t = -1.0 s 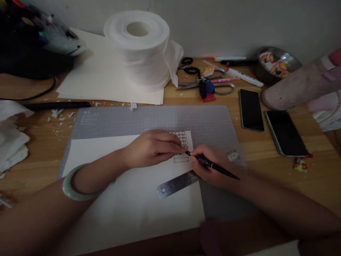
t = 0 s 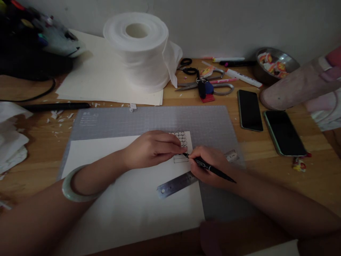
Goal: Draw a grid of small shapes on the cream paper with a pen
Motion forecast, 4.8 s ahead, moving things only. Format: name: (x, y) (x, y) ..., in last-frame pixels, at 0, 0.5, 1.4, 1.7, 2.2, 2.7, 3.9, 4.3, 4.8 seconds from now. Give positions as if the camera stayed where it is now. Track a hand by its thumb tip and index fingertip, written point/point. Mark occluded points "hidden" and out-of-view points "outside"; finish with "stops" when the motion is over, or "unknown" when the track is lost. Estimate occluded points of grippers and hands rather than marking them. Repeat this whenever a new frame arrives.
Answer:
black pen: (209, 167) (209, 168) (205, 137) (205, 138) (206, 137) (210, 137) (170, 181) (170, 180) (171, 184)
right hand: (191, 162)/(190, 163) (192, 163)/(191, 165) (192, 144)/(188, 142) (191, 146)/(187, 145) (192, 145)/(189, 143) (197, 146)/(195, 145) (176, 174)/(171, 166) (176, 174)/(172, 167) (179, 174)/(174, 170)

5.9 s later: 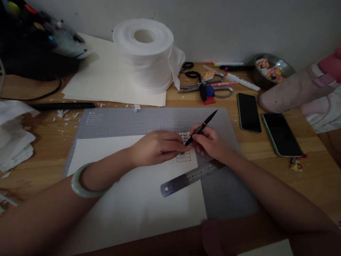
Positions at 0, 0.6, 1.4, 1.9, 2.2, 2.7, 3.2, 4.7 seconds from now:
black pen: (201, 128) (189, 124) (189, 123) (195, 120) stops
right hand: (191, 136)/(191, 136) (185, 136)/(182, 138) (184, 136)/(183, 137) (187, 129)/(187, 128) stops

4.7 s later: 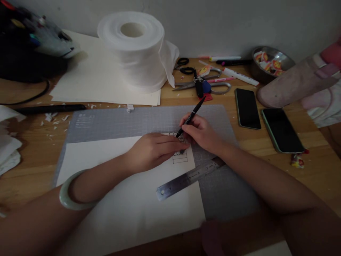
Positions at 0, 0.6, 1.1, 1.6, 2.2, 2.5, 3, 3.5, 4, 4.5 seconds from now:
black pen: (190, 117) (191, 117) (191, 117) (190, 117) (191, 117) (191, 117) (195, 114) (202, 139) (212, 172) (204, 174)
right hand: (181, 126)/(182, 127) (182, 123)/(183, 123) (181, 124)/(183, 123) (181, 124)/(182, 123) (181, 123)/(183, 123) (181, 124)/(182, 124) (184, 118)/(187, 119) unknown

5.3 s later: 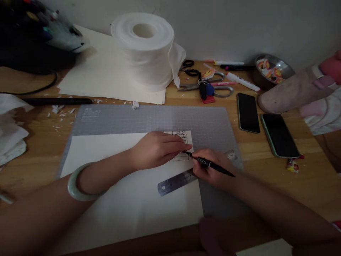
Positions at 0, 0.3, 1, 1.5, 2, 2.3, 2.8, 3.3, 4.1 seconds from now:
black pen: (209, 164) (215, 157) (215, 154) (225, 148) (196, 119) (177, 120) (177, 121) (176, 121) (181, 119)
right hand: (194, 162)/(191, 159) (197, 158)/(195, 154) (198, 156)/(196, 152) (205, 150)/(205, 149) (190, 127)/(191, 129) (176, 129)/(177, 134) (178, 134)/(177, 139) (177, 134)/(176, 138) (178, 128)/(179, 132)

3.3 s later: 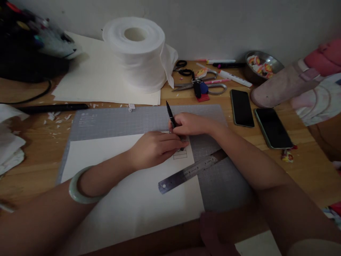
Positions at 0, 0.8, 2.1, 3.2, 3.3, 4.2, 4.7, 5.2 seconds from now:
black pen: (173, 120) (176, 118) (178, 115) (177, 114) (177, 114) (182, 105) (233, 158) (211, 168)
right hand: (174, 132)/(174, 137) (175, 127)/(176, 130) (176, 121)/(175, 123) (173, 118)/(174, 122) (173, 118)/(174, 122) (178, 107)/(178, 110) (209, 158)/(208, 155) (198, 165)/(192, 163)

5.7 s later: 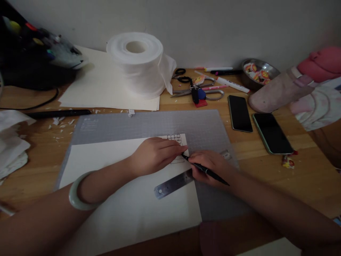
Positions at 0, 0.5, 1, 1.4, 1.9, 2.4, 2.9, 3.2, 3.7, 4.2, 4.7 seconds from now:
black pen: (206, 171) (208, 165) (210, 162) (210, 162) (211, 161) (194, 125) (183, 128) (182, 127) (185, 126) (186, 126) (193, 120)
right hand: (194, 168)/(186, 166) (194, 165)/(189, 162) (196, 161)/(192, 157) (196, 162)/(192, 159) (197, 161)/(194, 158) (188, 134)/(187, 136) (180, 137)/(180, 139) (179, 137)/(180, 139) (181, 136)/(182, 138) (183, 135)/(183, 137) (189, 124)/(188, 125)

